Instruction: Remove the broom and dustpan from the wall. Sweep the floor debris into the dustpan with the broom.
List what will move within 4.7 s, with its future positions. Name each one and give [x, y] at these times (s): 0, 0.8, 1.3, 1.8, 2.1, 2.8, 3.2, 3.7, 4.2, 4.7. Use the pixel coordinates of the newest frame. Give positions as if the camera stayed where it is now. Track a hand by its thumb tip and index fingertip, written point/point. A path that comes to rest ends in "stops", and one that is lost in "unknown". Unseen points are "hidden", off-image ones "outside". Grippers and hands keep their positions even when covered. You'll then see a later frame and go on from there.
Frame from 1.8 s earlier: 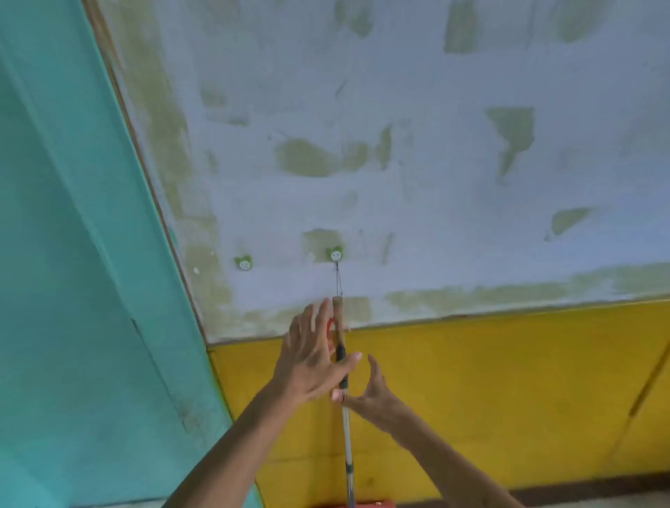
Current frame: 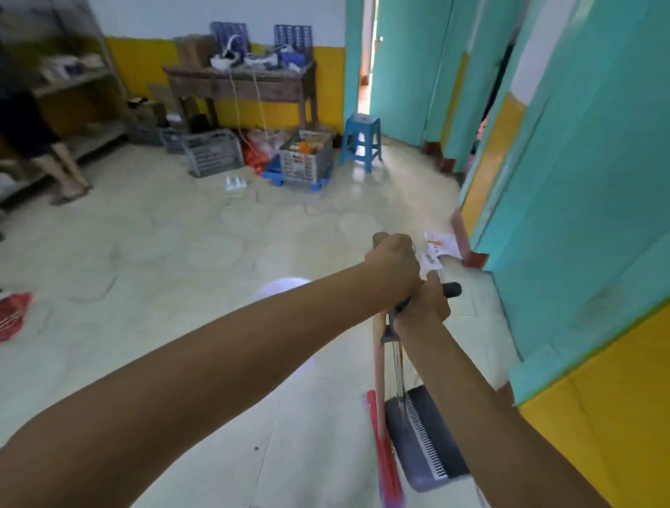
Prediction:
red broom with wooden handle: [382, 419] outside outside outside outside outside hidden hidden hidden outside
gray long-handled dustpan: [419, 429] [74, 469] outside outside outside outside outside hidden hidden outside
left hand: [381, 281]/[382, 290] outside outside outside outside outside unknown
right hand: [430, 268]/[409, 281] [5, 382]/[13, 383] outside outside outside outside unknown

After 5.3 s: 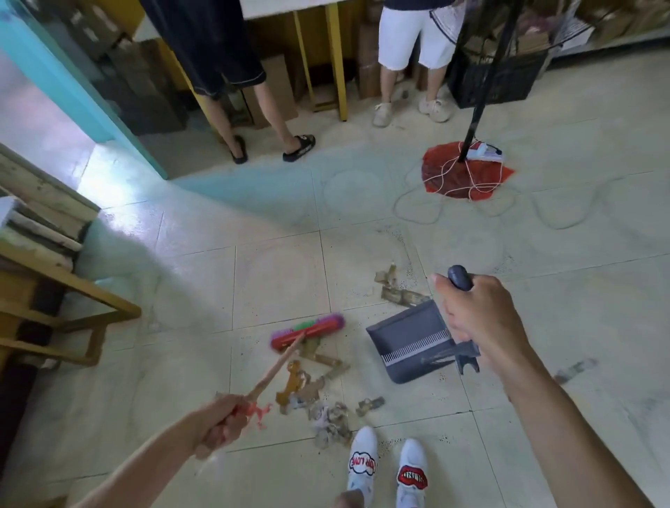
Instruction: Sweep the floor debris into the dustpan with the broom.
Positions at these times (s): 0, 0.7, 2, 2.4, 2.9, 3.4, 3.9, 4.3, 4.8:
red broom with wooden handle: [291, 349] [402, 232] [398, 312] [461, 340] [556, 382] outside [647, 446] [601, 483] outside
gray long-handled dustpan: [414, 341] [441, 250] [518, 266] [646, 361] outside outside outside outside outside
cardboard and tape scraps: [319, 398] [354, 339] [345, 380] [361, 396] [381, 415] stops
left hand: [244, 411]/[241, 416] [363, 261]/[366, 272] [330, 345]/[335, 334] unknown
right hand: [435, 276]/[452, 302] [481, 199]/[506, 216] [578, 209]/[608, 225] outside outside outside outside outside outside

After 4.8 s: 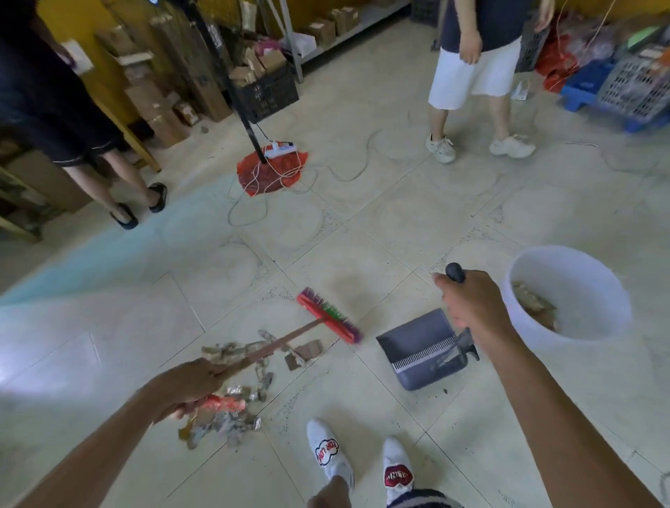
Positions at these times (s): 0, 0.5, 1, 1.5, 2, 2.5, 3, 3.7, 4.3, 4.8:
red broom with wooden handle: [293, 335] [211, 393] [157, 357] [116, 338] [102, 384] [101, 439] [65, 373] [115, 323] [122, 353] [129, 425]
gray long-handled dustpan: [421, 350] [283, 401] [184, 409] [189, 360] [186, 353] [182, 362] [177, 355] [139, 295] [158, 310] [184, 433]
cardboard and tape scraps: [230, 393] [207, 402] [187, 394] [187, 394] [184, 403] [199, 409] [246, 412] stops
left hand: [221, 374]/[232, 364] [164, 426]/[132, 464] [103, 426]/[106, 440] [54, 406]/[50, 443] [48, 457]/[37, 459] [114, 465]/[120, 456] [63, 425]/[66, 417] [104, 357]/[109, 358] [99, 406]/[106, 413] outside/[76, 507]
right hand: [437, 276]/[449, 293] [299, 336]/[310, 354] [216, 341]/[217, 356] [195, 312]/[203, 320] [199, 307]/[206, 307] [196, 315]/[208, 315] [190, 305]/[201, 305] [119, 249]/[121, 252] [143, 265]/[143, 269] [187, 344]/[191, 354]

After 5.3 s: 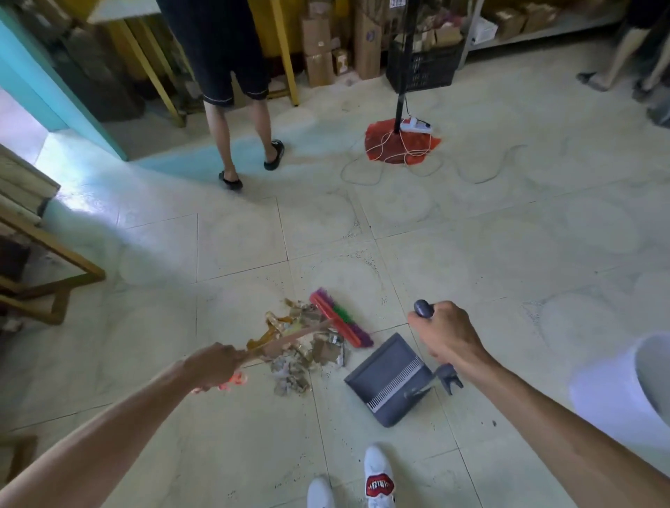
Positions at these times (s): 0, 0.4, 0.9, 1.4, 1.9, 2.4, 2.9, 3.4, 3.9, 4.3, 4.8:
red broom with wooden handle: [309, 331] [271, 295] [258, 298] [303, 332] [352, 361] [270, 376] [325, 437] [369, 423] [316, 351] [369, 386] [402, 378]
gray long-handled dustpan: [389, 380] [387, 358] [388, 339] [401, 338] [405, 355] [388, 381] [374, 420] [402, 411] [411, 390] [408, 383] [443, 376]
cardboard and tape scraps: [298, 346] [298, 346] [298, 346] [322, 356] [351, 366] [341, 388] [349, 417] [377, 393] [376, 378] [392, 373] [434, 374]
left hand: [238, 359]/[235, 374] [207, 361]/[215, 381] [227, 356]/[218, 347] [252, 392]/[264, 373] [280, 427]/[298, 397] [257, 440]/[260, 436] [336, 504]/outside [329, 496]/[337, 486] [277, 424]/[286, 416] [367, 464]/[365, 457] [366, 398]/[368, 402]
right hand: [415, 316]/[423, 330] [407, 313]/[416, 322] [405, 301]/[420, 305] [395, 298]/[419, 299] [395, 304]/[416, 311] [392, 349]/[411, 354] [375, 378]/[401, 379] [379, 360]/[403, 369] [413, 326]/[430, 337] [406, 324]/[425, 333] [442, 326]/[469, 335]

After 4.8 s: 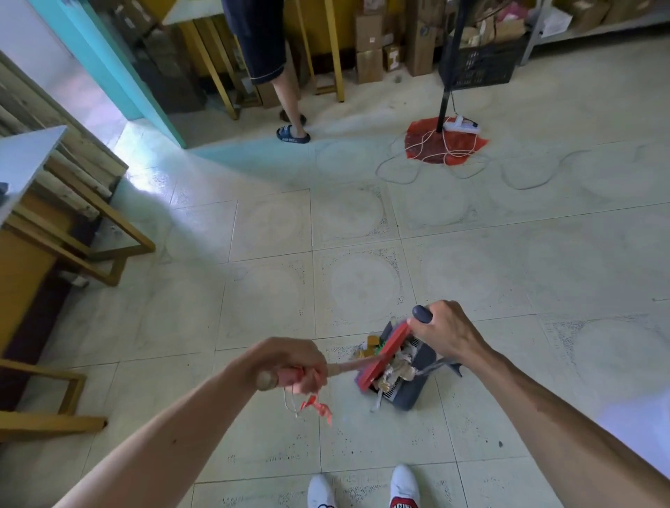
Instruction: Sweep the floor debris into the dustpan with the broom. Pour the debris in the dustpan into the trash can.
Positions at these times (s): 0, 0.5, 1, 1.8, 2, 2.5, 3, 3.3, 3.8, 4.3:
red broom with wooden handle: [361, 364] [357, 322] [405, 336] [539, 261] [651, 270] outside outside outside outside outside
gray long-handled dustpan: [403, 369] [426, 358] [443, 354] [533, 323] [616, 339] outside outside outside outside outside
cardboard and tape scraps: [390, 364] [406, 346] [425, 347] [515, 305] [590, 314] outside outside outside outside outside
left hand: [323, 377]/[323, 380] [329, 362]/[334, 364] [377, 353]/[377, 357] [518, 239]/[512, 236] [610, 234]/[606, 231] outside outside [668, 225]/[668, 210] outside [663, 222]/outside
right hand: [412, 321]/[433, 332] [437, 309]/[448, 317] [458, 294]/[478, 307] outside outside unknown

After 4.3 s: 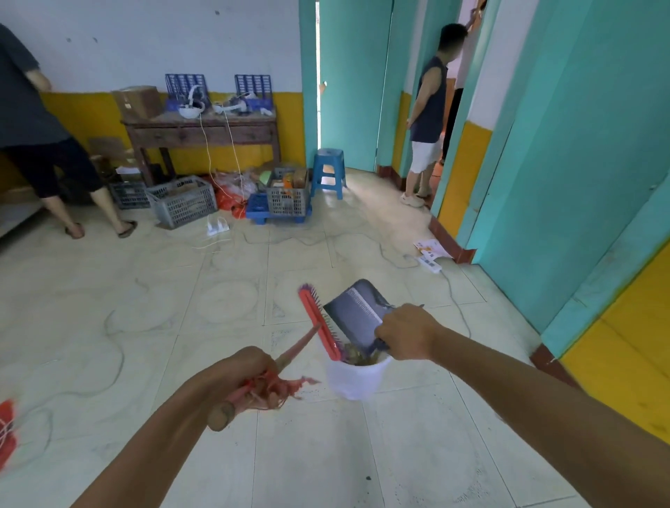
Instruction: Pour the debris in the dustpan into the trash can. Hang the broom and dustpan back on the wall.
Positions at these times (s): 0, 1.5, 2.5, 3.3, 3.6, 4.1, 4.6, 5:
red broom with wooden handle: [304, 341] [482, 287] outside outside outside outside outside outside
gray long-handled dustpan: [358, 316] [518, 309] outside outside outside outside outside outside
left hand: [273, 378]/[287, 371] [517, 225]/[533, 225] outside outside outside outside outside outside
right hand: [388, 336]/[397, 340] [636, 140]/[615, 159] outside outside outside outside outside outside

